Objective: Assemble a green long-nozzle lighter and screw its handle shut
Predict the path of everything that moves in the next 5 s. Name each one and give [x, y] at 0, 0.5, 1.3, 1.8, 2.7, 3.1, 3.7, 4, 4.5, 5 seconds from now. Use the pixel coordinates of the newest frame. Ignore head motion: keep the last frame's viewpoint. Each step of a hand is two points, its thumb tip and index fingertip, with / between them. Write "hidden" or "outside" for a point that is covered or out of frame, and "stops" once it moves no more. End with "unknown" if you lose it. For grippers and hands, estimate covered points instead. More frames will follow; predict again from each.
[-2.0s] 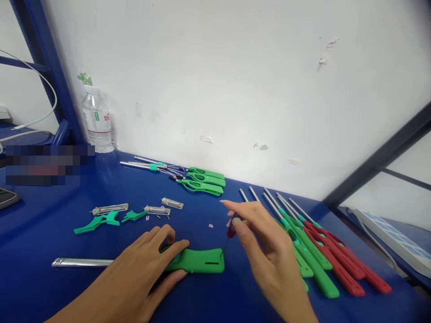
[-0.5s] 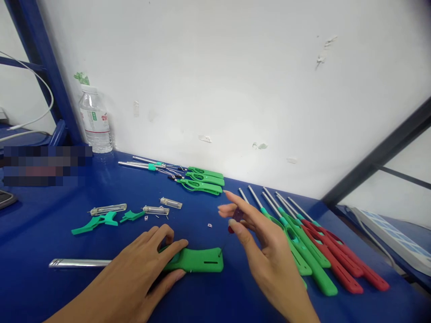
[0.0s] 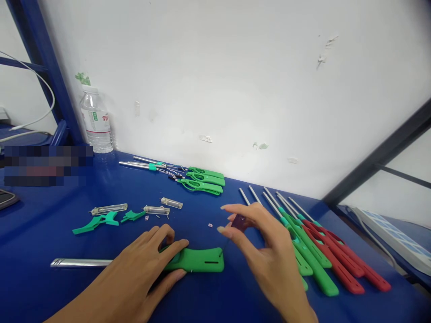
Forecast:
small screwdriver with red and clear handle: [234, 226] [233, 230] [231, 234] [231, 235] [232, 236] [231, 235] [228, 237] stops
left hand: [194, 264]/[195, 232] [183, 263]/[192, 240] [183, 262]/[191, 241] [181, 264]/[191, 240] [185, 264]/[192, 241] [183, 262]/[201, 246] [173, 263]/[191, 247] stops
right hand: [223, 225]/[220, 211] [234, 217]/[221, 203] [229, 218]/[221, 221] [227, 220]/[223, 225] [227, 220]/[224, 225] [228, 219]/[225, 224] [224, 222]/[221, 227] stops

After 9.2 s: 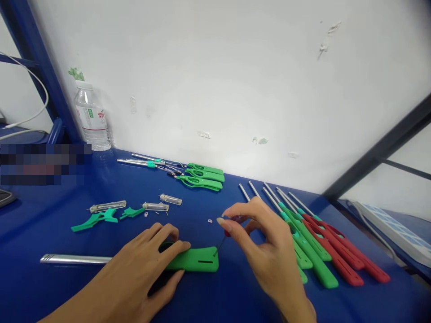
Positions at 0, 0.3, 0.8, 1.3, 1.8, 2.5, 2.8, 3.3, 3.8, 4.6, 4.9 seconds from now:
small screwdriver with red and clear handle: [227, 232] [227, 232] [227, 232] [228, 231] [228, 230] [226, 231] [226, 229] [225, 227] [226, 226] [227, 223] [227, 222]
right hand: [222, 215]/[221, 221] [223, 216]/[222, 221] [223, 215]/[222, 221] [223, 216]/[222, 221] [228, 214]/[215, 208] [223, 217]/[216, 213] [220, 218]/[216, 211] [220, 216]/[215, 209] [221, 215]/[215, 208] [224, 213]/[218, 205] [226, 211]/[220, 202]

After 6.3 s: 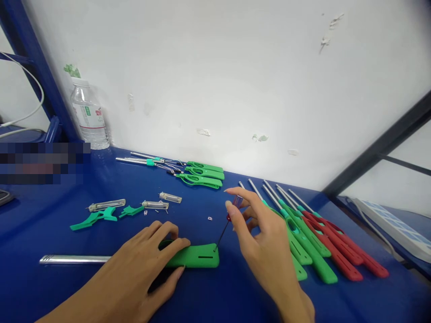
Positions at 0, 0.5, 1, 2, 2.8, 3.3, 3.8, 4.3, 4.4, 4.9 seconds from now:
small screwdriver with red and clear handle: [230, 216] [228, 211] [212, 224] stops
left hand: [174, 257]/[193, 240] [175, 256]/[194, 242] [174, 258]/[192, 243] [163, 263]/[190, 244] [163, 255]/[190, 244] [178, 255]/[189, 244] [178, 257]/[190, 241] stops
right hand: [230, 203]/[222, 195] [231, 203]/[229, 200] [216, 226]/[217, 227] [215, 221]/[214, 229] [184, 266]/[192, 259] [188, 272]/[193, 259] [187, 272]/[193, 277] [187, 265]/[189, 272] [186, 269]/[190, 275] [186, 273]/[192, 279]

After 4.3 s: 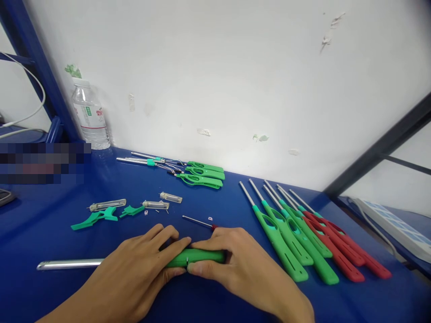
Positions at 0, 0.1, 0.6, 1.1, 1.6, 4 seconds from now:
green long-nozzle lighter: [181, 258] [181, 258] [181, 259] [181, 260] [180, 259] [180, 226]
left hand: [178, 257]/[190, 243] [177, 258]/[191, 246] [178, 258]/[190, 242] [194, 260]/[200, 233] [158, 262]/[192, 236] unknown
right hand: [187, 265]/[189, 272] [186, 268]/[190, 274] [187, 273]/[192, 279] [187, 272]/[188, 273] [189, 274]/[194, 261] [177, 286]/[161, 221]

